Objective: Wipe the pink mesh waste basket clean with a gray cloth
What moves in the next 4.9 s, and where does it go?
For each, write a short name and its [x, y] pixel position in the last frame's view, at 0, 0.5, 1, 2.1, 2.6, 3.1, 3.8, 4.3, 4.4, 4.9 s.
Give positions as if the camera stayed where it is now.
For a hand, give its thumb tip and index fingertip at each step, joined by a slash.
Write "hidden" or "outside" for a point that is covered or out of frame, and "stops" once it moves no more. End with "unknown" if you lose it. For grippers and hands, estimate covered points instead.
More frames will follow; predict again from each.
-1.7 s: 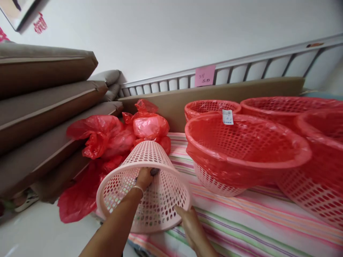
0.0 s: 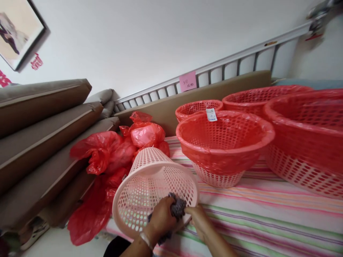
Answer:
pink mesh waste basket: [154, 194] [150, 200] [147, 202] [150, 198] [152, 198] [148, 196] [153, 197] [148, 196] [150, 195] [152, 197]
gray cloth: [175, 210] [159, 194] [156, 182] [157, 179] [175, 211] [157, 177] [178, 219] [155, 176] [156, 175] [174, 216]
left hand: [173, 213]/[175, 203] [154, 197]/[159, 190] [158, 180]/[157, 177] [156, 179]/[158, 174] [171, 222]/[176, 212] [158, 175]/[156, 171] [172, 229]/[179, 218] [158, 177]/[155, 173] [158, 177]/[155, 174] [171, 221]/[175, 215]
right hand: [184, 209]/[180, 200] [184, 205]/[179, 198] [182, 203]/[179, 196] [184, 199]/[180, 195] [183, 205]/[180, 198] [181, 205]/[178, 200] [188, 198]/[185, 191] [180, 207]/[177, 201] [180, 207]/[178, 201] [181, 211]/[178, 201]

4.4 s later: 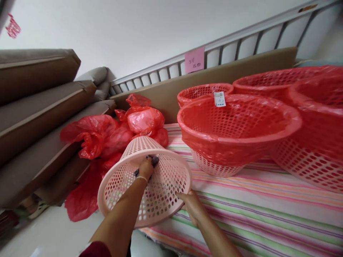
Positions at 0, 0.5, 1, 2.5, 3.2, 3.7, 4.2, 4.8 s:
pink mesh waste basket: [145, 182] [147, 184] [150, 185] [144, 190] [148, 191] [146, 190] [147, 188] [149, 185]
gray cloth: [152, 162] [168, 202] [170, 211] hidden [172, 205] [156, 165] [166, 189] [156, 164]
left hand: [155, 164]/[152, 161] [165, 206]/[170, 201] [164, 219]/[170, 210] unknown
right hand: [175, 194]/[173, 188] [176, 198]/[173, 188] [179, 187]/[178, 184] [177, 191]/[176, 185] [179, 184]/[177, 182] [179, 189]/[177, 185] unknown

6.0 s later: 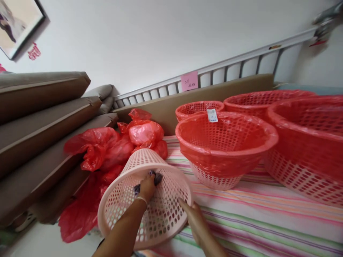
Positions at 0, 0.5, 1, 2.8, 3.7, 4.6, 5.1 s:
pink mesh waste basket: [146, 198] [147, 200] [143, 197] hidden [147, 193] [149, 193] [153, 188]
gray cloth: [154, 178] [168, 222] [154, 177] [169, 213] [159, 180] [159, 176] [169, 203]
left hand: [154, 183]/[156, 177] [163, 234]/[170, 222] [158, 174]/[156, 171] [161, 219]/[170, 209] [162, 181]/[161, 179] [162, 176]/[159, 173] [166, 206]/[171, 201]

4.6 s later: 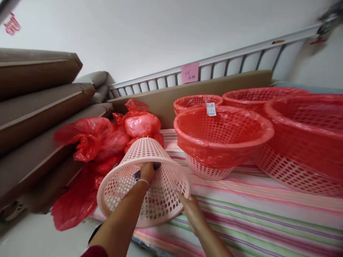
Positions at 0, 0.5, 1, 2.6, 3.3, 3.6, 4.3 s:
gray cloth: [154, 167] [163, 192] [158, 191] [151, 164] [163, 205] [154, 165] [163, 198]
left hand: [157, 167]/[154, 164] [160, 195]/[165, 190] [154, 194]/[160, 189] [154, 162]/[152, 159] [164, 210]/[166, 207] [154, 165]/[153, 164] [163, 202]/[167, 198]

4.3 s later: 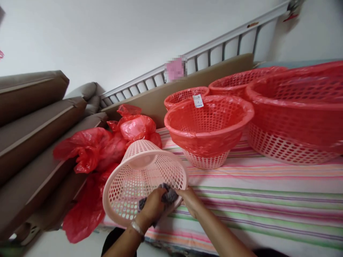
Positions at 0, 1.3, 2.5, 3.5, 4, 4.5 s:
pink mesh waste basket: [145, 183] [141, 190] [138, 188] [144, 181] [137, 193] [138, 186]
gray cloth: [166, 195] [165, 205] [164, 203] [160, 175] [166, 210] [151, 166]
left hand: [166, 199]/[170, 194] [166, 213]/[169, 208] [166, 211]/[169, 209] [158, 179]/[162, 176] [163, 206]/[167, 207] [149, 167]/[152, 162]

